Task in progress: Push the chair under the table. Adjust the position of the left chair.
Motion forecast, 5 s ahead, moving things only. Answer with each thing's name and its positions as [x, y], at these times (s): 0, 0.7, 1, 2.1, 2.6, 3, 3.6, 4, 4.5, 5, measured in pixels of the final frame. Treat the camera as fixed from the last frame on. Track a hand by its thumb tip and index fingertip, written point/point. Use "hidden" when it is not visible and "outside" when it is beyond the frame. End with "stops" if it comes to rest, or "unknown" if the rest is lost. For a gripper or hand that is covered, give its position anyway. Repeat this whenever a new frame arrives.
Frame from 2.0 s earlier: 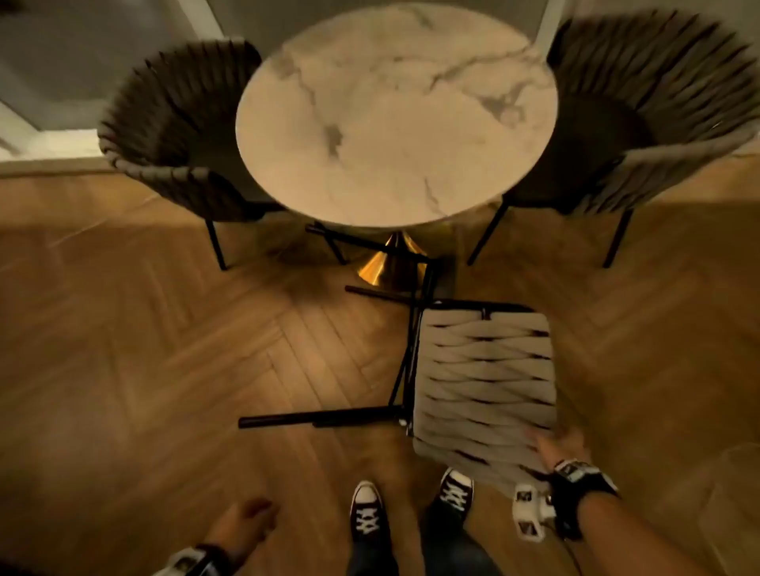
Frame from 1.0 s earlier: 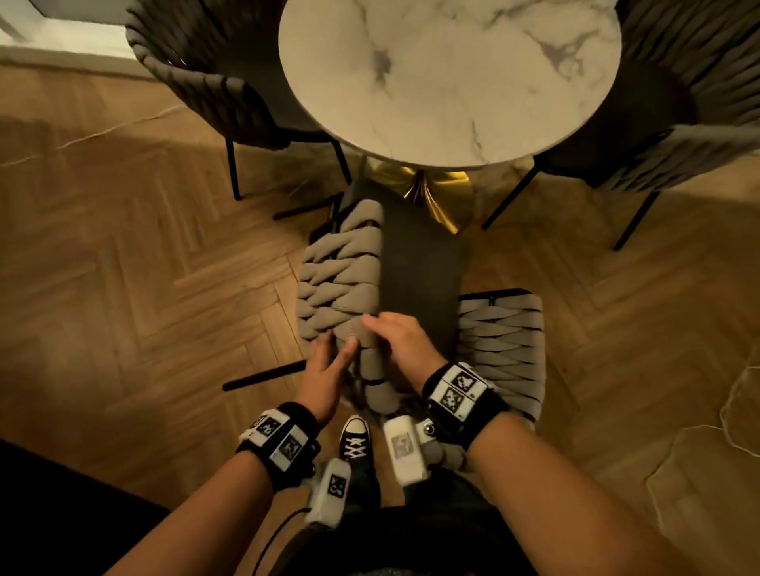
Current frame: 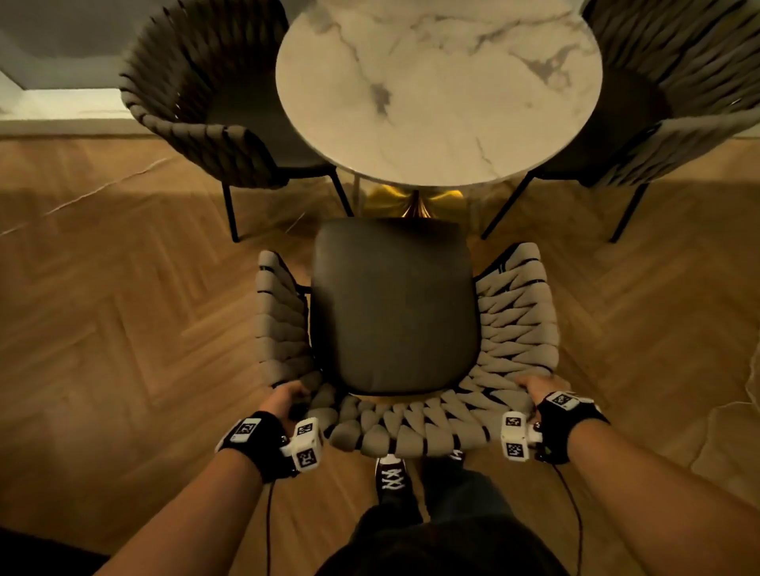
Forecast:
gray woven armchair: [401, 338] [441, 315] [440, 291] [437, 269] stops
gray woven armchair: [223, 104] [223, 104] [223, 104] [223, 104] [223, 104] [223, 104] [221, 83] [227, 86] [224, 76] [222, 88]
left hand: [306, 395]/[313, 396] [327, 345]/[356, 362] [335, 316]/[368, 326] [326, 300]/[338, 308] [188, 241]/[195, 247] [108, 189]/[117, 198] [172, 133]/[176, 137] [174, 117]/[167, 119] [172, 105]/[165, 113] [167, 117]/[161, 128]
right hand: [510, 379]/[525, 385] [575, 356]/[539, 372] [572, 315]/[533, 334] [493, 275]/[503, 285] [296, 169]/[290, 173] [214, 148]/[209, 145] [218, 122]/[234, 118] [221, 138]/[238, 136] [218, 129]/[233, 128] [216, 143]/[226, 143]

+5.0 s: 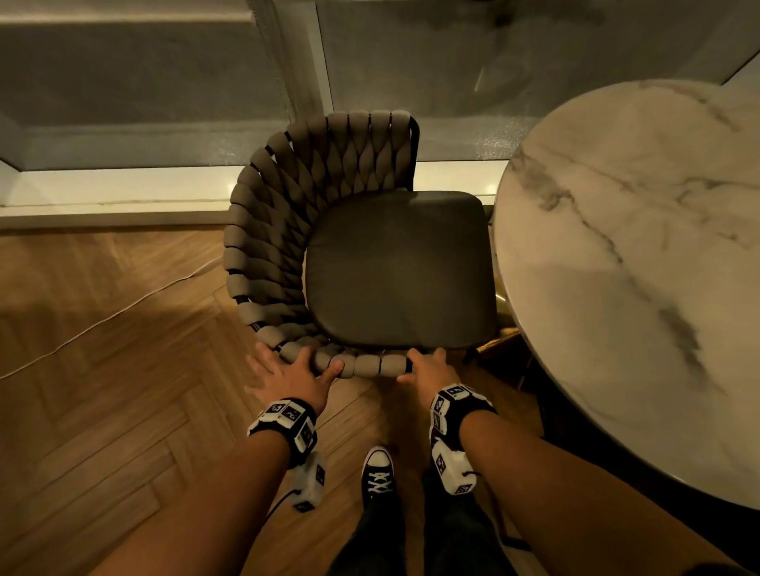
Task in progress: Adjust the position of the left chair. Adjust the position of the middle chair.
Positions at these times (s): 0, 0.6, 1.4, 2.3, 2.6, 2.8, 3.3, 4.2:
gray woven armchair: [727, 546] [727, 546] [727, 546] [727, 546] [727, 546] [727, 546] [727, 546] outside
gray woven armchair: [366, 255] [359, 247] [358, 252] [352, 264] stops
left hand: [340, 359]/[312, 352] [330, 357]/[304, 339] [328, 360]/[304, 343] [340, 378]/[324, 391] [425, 454]/[411, 462] [479, 518]/[466, 522] outside outside
right hand: [402, 377]/[407, 366] [394, 373]/[396, 346] [394, 370]/[397, 359] [444, 395]/[438, 401] [574, 494]/[560, 495] outside outside outside

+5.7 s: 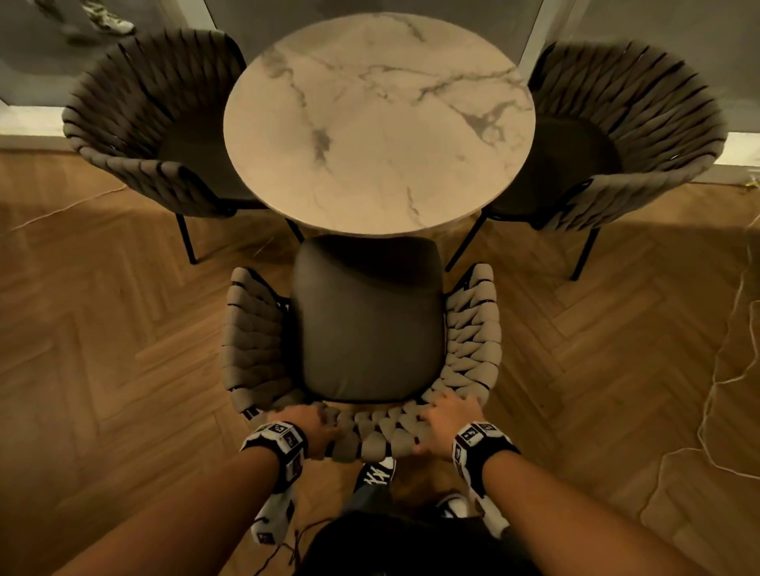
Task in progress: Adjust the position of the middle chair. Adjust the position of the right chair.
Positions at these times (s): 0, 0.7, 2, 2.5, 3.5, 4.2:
gray woven armchair: [366, 347] [375, 351] [451, 247] stops
gray woven armchair: [606, 143] [606, 143] [603, 134] [615, 140] [616, 137] [621, 139]
left hand: [352, 429]/[326, 429] [388, 433]/[357, 425] [629, 183]/[609, 162] [648, 191]/[622, 179] [641, 188]/[628, 184] [650, 177]/[628, 184]
right hand: [414, 444]/[423, 416] [449, 432]/[444, 412] [658, 185]/[658, 166] [671, 194]/[667, 182] [678, 188]/[674, 178] [683, 187]/[677, 183]

